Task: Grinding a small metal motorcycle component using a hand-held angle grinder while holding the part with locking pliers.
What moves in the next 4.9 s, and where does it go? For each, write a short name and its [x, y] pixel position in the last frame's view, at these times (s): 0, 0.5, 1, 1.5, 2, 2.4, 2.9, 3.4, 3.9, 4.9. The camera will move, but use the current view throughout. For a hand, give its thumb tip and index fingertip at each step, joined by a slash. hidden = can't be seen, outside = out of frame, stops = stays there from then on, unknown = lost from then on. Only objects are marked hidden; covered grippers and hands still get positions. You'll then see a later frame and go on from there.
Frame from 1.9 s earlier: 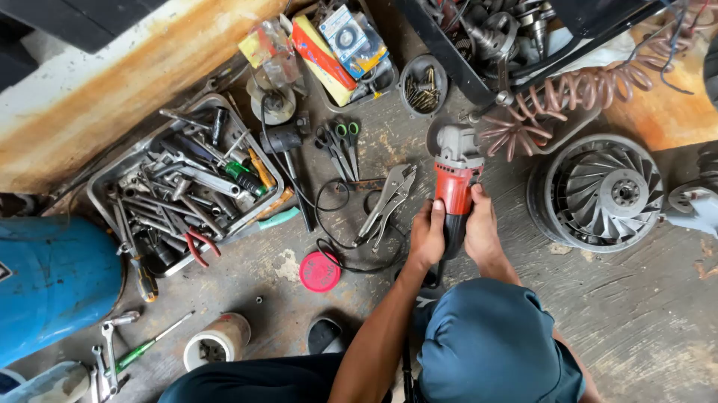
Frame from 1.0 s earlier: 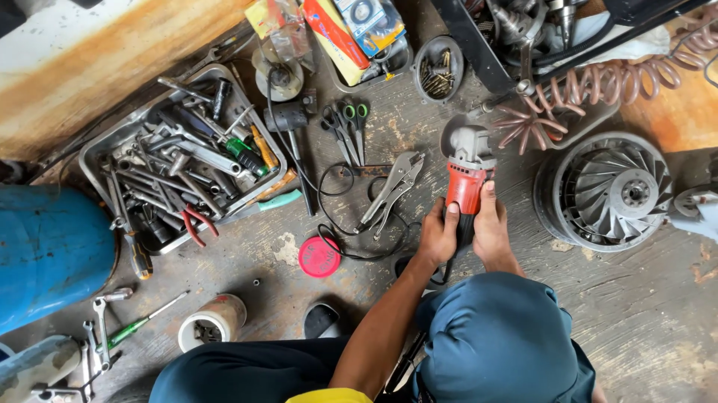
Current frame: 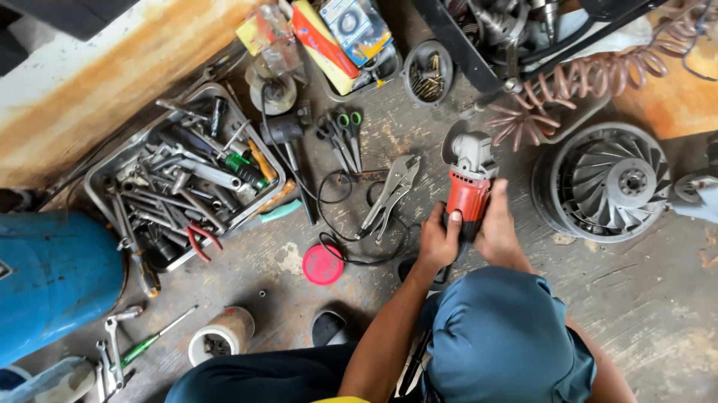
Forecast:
red angle grinder: [467, 198] [480, 196] [481, 184] [476, 179] [479, 179] [483, 177] stops
left hand: [456, 212]/[454, 212] [464, 218]/[455, 214] [409, 200]/[388, 185] [409, 198]/[389, 182] [411, 199]/[392, 183] [412, 199]/[395, 182] stops
right hand: [497, 174]/[476, 186] [454, 202]/[463, 197] [459, 201]/[475, 182] [464, 198]/[475, 177] [468, 198]/[480, 175] [472, 197]/[485, 176] stops

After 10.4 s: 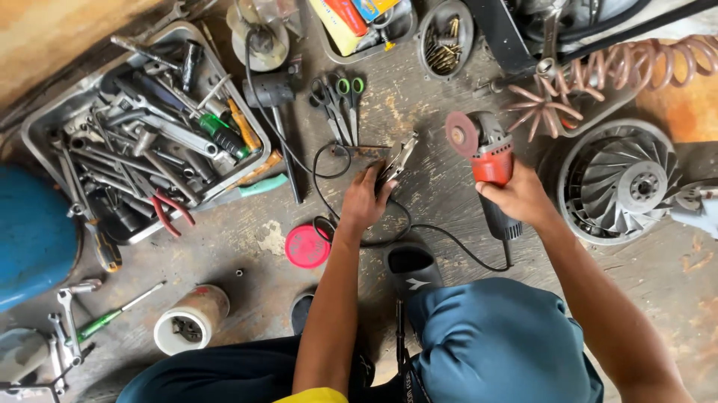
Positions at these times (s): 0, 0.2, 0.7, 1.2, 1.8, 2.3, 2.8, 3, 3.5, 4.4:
locking pliers with small metal part: [392, 168] [390, 164] [391, 165] [395, 156] [386, 155] [380, 153] [384, 148] [391, 149] [386, 143] [367, 141]
left hand: [396, 182]/[383, 162] [393, 180]/[385, 163] [388, 179]/[387, 180] [388, 168]/[383, 177] [381, 175]/[371, 153] [384, 171]/[378, 149] [384, 169]/[383, 141] [379, 167]/[383, 137] [381, 159]/[376, 142] [400, 154]/[365, 138]
right hand: [479, 191]/[490, 168] [478, 187]/[491, 163] [478, 185]/[489, 162] [478, 189]/[494, 161] [477, 190]/[499, 157] [482, 201]/[492, 176] [482, 195]/[501, 161] [479, 192]/[494, 164] [468, 192]/[492, 159] [482, 207]/[489, 182]

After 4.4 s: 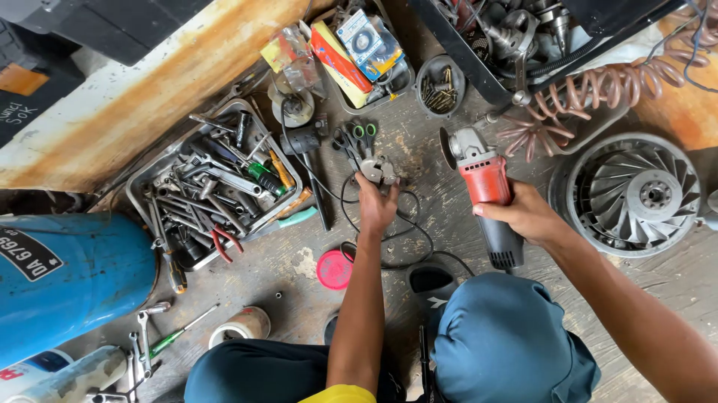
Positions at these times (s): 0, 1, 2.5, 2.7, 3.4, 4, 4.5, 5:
red angle grinder: [487, 188] [471, 196] stops
locking pliers with small metal part: [376, 174] [383, 180] [384, 177] [386, 178] stops
left hand: [404, 182]/[374, 171] [403, 183]/[382, 171] [394, 177]/[395, 164] [397, 178]/[397, 164] stops
right hand: [473, 219]/[480, 199] [456, 230]/[474, 193] [463, 221]/[485, 182] [463, 223]/[485, 180] [461, 219]/[483, 178] [466, 221]/[488, 177] stops

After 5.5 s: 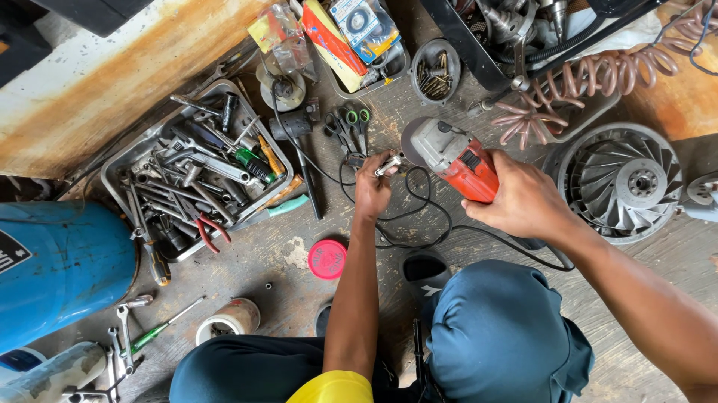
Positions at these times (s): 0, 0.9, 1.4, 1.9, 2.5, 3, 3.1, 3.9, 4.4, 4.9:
left hand: [396, 167]/[396, 154] [397, 167]/[397, 154] [401, 168]/[399, 154] [400, 167]/[399, 155] [400, 168]/[399, 154] [398, 168]/[398, 153] [398, 167]/[398, 153] [393, 166]/[385, 145] stops
right hand: [464, 206]/[485, 162] [468, 204]/[489, 162] [465, 201]/[485, 158] [466, 200]/[485, 158] [467, 200]/[483, 157] [466, 201]/[484, 156] [468, 200]/[487, 155] [469, 210]/[489, 160] [455, 209]/[475, 159] [446, 208]/[468, 161]

